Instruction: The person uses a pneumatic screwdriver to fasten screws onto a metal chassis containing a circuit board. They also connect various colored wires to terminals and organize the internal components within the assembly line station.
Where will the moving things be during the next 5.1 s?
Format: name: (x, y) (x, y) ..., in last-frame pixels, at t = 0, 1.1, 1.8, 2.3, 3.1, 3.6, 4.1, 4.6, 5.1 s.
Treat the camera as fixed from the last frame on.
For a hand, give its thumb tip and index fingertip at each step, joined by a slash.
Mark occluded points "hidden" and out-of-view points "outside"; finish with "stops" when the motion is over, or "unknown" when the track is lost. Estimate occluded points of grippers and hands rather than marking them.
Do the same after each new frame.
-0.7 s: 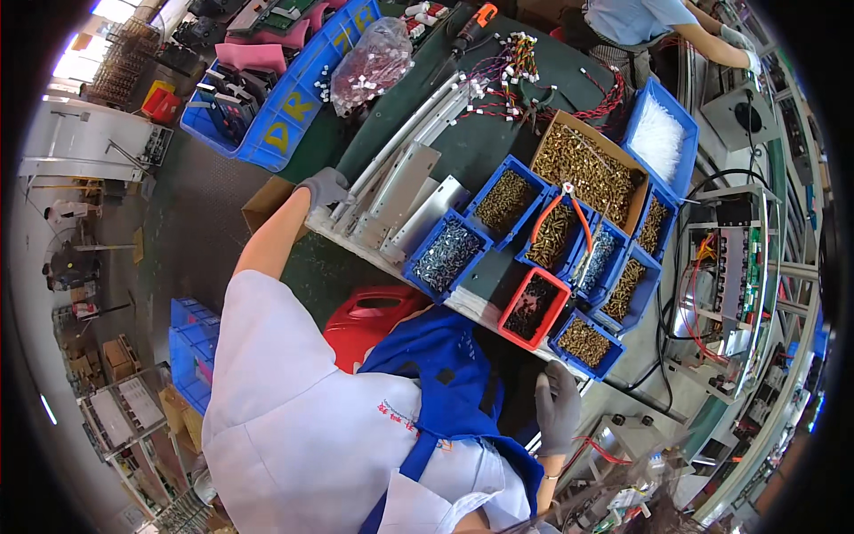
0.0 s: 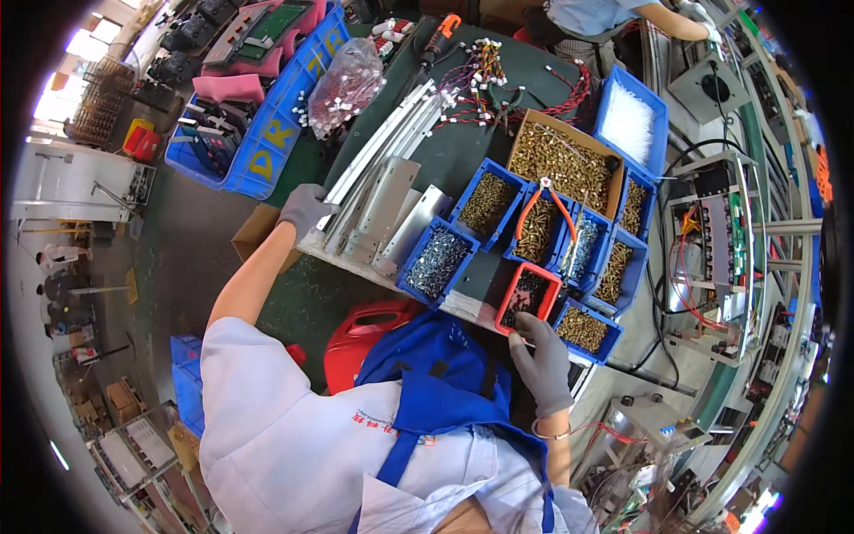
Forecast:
long silver metal rail: (376, 142) (564, 388) (581, 477) (634, 511) (609, 521) (621, 488) (624, 491) (633, 480) (635, 478)
long silver metal rail: (387, 150) (552, 373) (564, 453) (559, 463) stops
yellow-green ground wire: hidden (623, 511) (623, 511) (645, 511) (676, 508) (637, 513) (635, 506) (667, 491) (667, 491)
left hand: (335, 207)/(325, 204) (565, 431)/(594, 431) (594, 487)/(607, 496) (609, 509)/(617, 516) (657, 517)/(669, 509) (626, 513)/(634, 515) (623, 509)/(629, 511) (648, 466)/(669, 447) (589, 263)/(594, 258)
right hand: (516, 336)/(522, 318) (551, 449)/(560, 438) (570, 517)/(587, 513) outside (641, 507)/(649, 500) (636, 493)/(639, 489) (622, 523)/(632, 527) (626, 505)/(646, 505) (642, 532)/(653, 526)

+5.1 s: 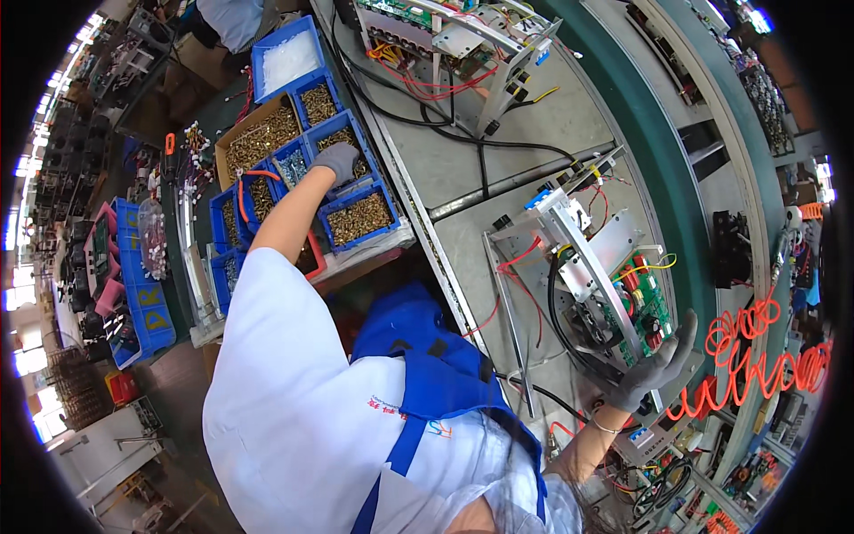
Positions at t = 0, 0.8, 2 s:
long silver metal rail: (603, 282) (603, 282) (609, 306)
left hand: (345, 171)/(350, 163) (322, 142)/(320, 151) (647, 349)/(644, 329)
right hand: (678, 340)/(695, 315) (677, 339)/(690, 314) (634, 399)/(642, 394)

